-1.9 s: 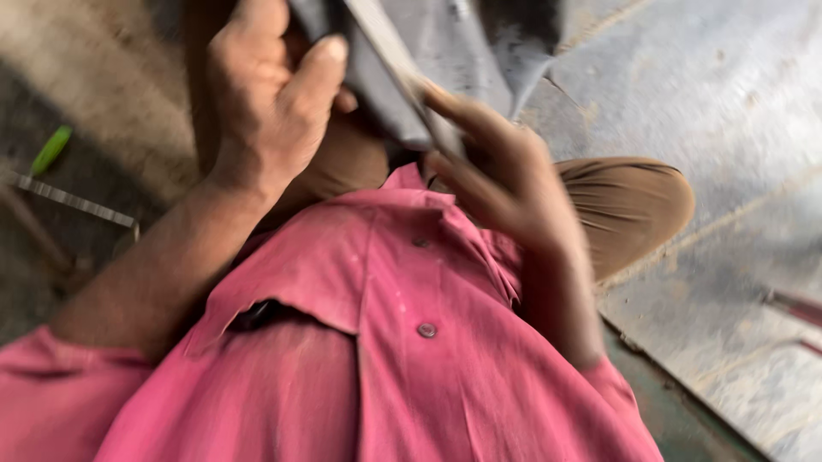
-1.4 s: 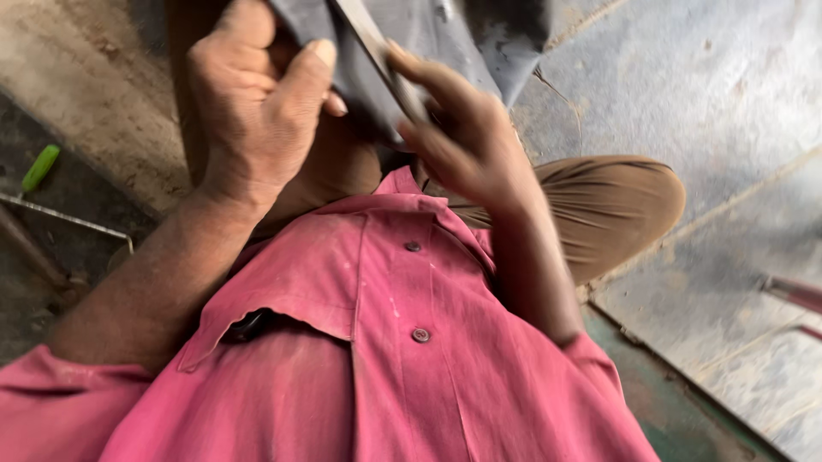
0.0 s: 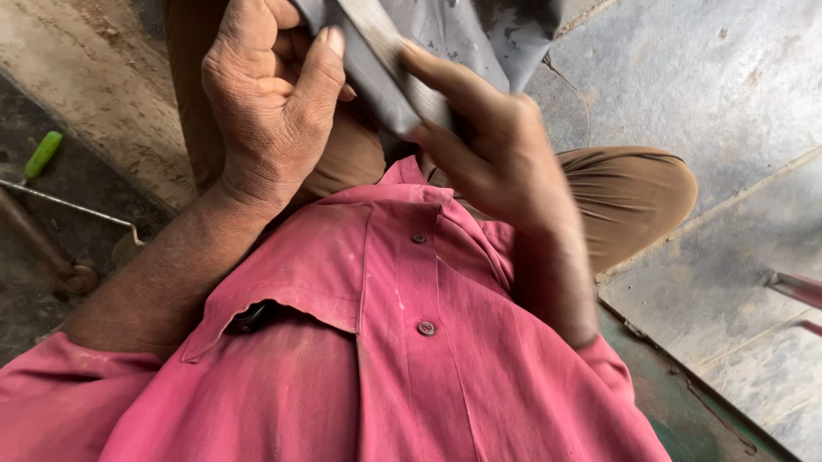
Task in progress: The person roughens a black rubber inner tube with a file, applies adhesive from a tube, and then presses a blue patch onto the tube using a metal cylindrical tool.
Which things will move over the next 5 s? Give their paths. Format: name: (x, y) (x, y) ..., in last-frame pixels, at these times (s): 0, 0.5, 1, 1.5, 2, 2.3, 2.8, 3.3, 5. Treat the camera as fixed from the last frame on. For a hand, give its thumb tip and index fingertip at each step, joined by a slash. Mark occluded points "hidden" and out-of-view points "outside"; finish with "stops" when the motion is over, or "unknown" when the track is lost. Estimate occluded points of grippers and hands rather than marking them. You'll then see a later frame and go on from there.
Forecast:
flat metal file: (383, 41) (401, 37) (410, 47) (400, 61) (394, 63) (389, 25) (383, 11) (373, 47) hidden
black rubber inner tube: (443, 36) (447, 32) (449, 27) (445, 37) (447, 40) (449, 15) (439, 2) outside (412, 46)
left hand: (338, 25)/(321, 19) (335, 31)/outside (330, 31)/outside (338, 33)/outside (332, 17)/(311, 10) (335, 29)/(320, 4) (335, 38)/(309, 44) (334, 33)/(308, 22) unknown
right hand: (432, 141)/(428, 63) (440, 138)/(434, 53) (451, 149)/(438, 60) (465, 157)/(451, 87) (444, 169)/(430, 87) (433, 118)/(429, 42) (439, 135)/(430, 60) (445, 164)/(437, 87) (427, 40)/outside

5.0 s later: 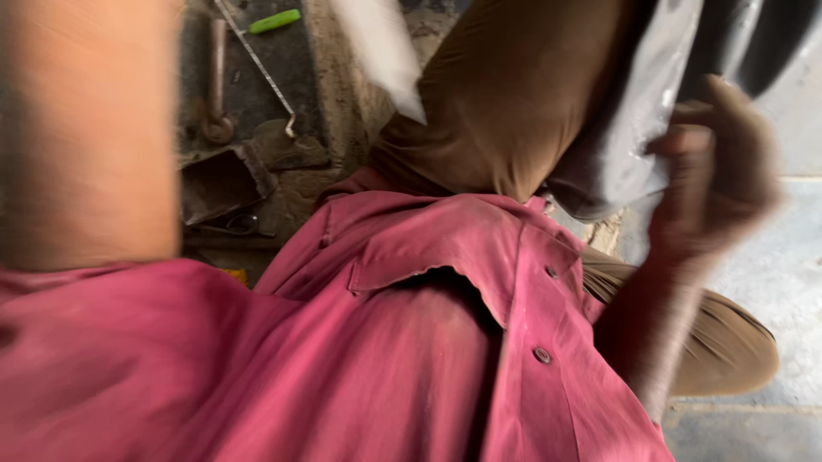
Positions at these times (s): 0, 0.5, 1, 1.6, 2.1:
right hand: (673, 136)/(701, 103) (684, 146)/(686, 128) (653, 119)/(639, 123) (675, 126)/(672, 105) (628, 144)/(635, 125)

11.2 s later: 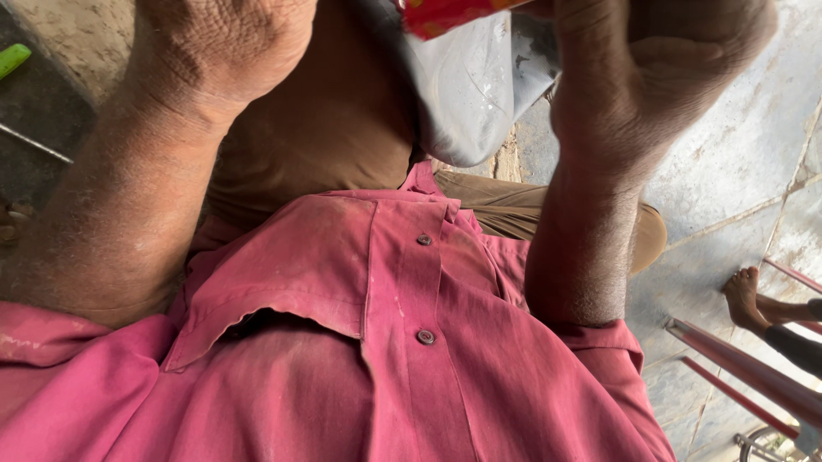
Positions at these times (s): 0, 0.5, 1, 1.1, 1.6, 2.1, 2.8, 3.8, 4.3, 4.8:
red and yellow adhesive tube: (469, 10) (462, 10) outside outside outside (513, 8) hidden hidden hidden hidden
right hand: outside/(601, 15) outside/(602, 31) outside outside outside outside outside outside outside outside

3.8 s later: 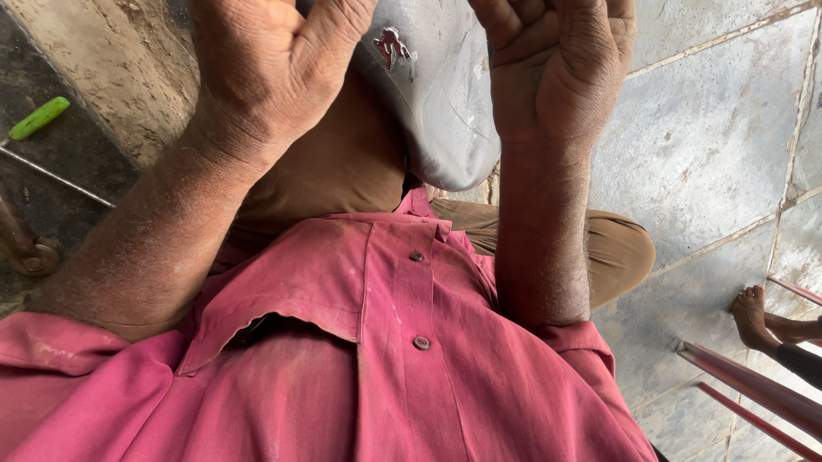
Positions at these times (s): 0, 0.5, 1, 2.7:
black rubber inner tube: (443, 90) (443, 90) (443, 90) (440, 73)
right hand: outside outside outside (412, 131)/(423, 128)

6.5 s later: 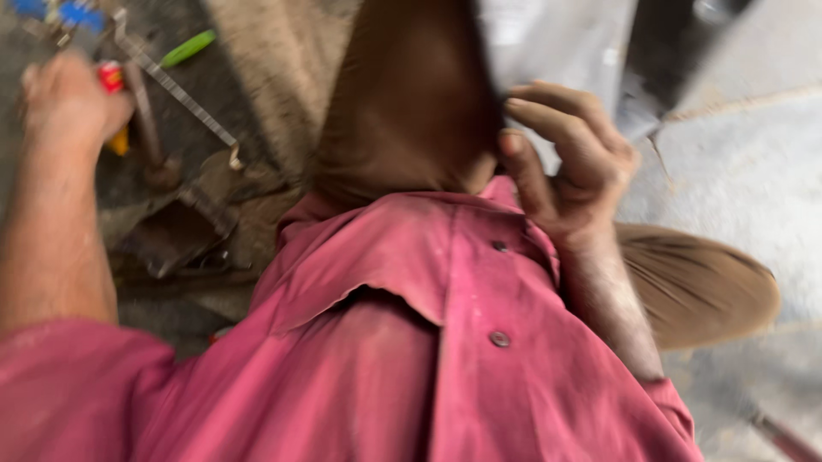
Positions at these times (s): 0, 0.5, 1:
black rubber inner tube: (572, 54) (574, 34) (574, 34)
red and yellow adhesive tube: (114, 109) (303, 38) outside
right hand: (503, 131)/(517, 110) (536, 98)/(539, 63) outside

